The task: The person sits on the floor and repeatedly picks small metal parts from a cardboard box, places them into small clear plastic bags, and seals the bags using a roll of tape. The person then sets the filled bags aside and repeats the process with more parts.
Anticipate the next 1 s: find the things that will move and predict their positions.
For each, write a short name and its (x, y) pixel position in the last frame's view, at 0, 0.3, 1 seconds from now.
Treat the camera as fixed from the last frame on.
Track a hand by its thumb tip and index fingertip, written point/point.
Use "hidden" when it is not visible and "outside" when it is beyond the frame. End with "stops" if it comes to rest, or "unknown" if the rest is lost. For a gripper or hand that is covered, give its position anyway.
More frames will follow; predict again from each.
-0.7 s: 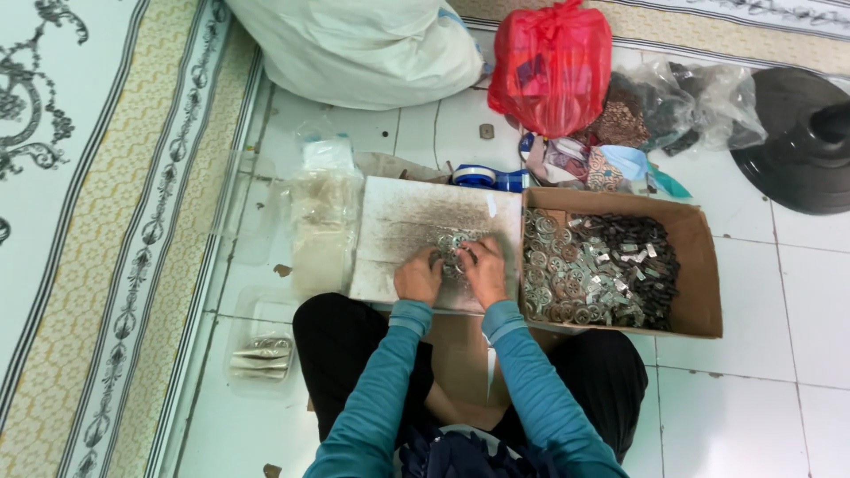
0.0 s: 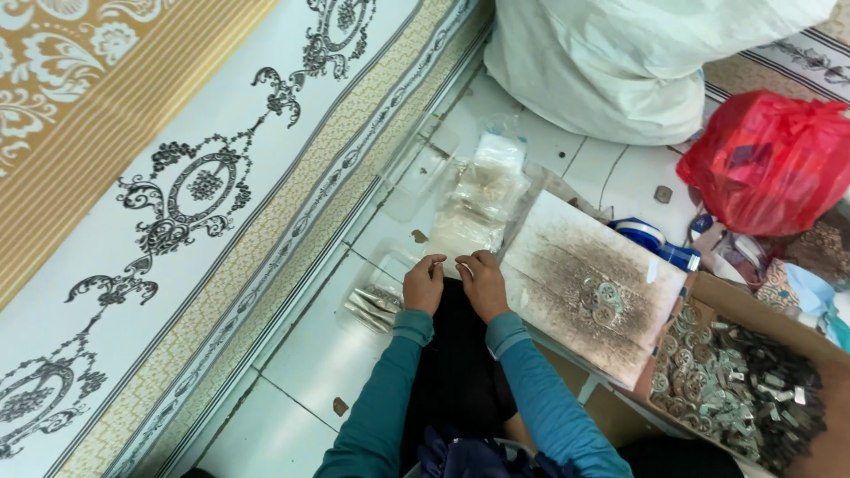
left hand: (436, 264)/(443, 257) (436, 247)/(443, 243) (450, 228)/(442, 223)
right hand: (459, 263)/(459, 260) (458, 253)/(461, 233) (493, 229)/(489, 232)

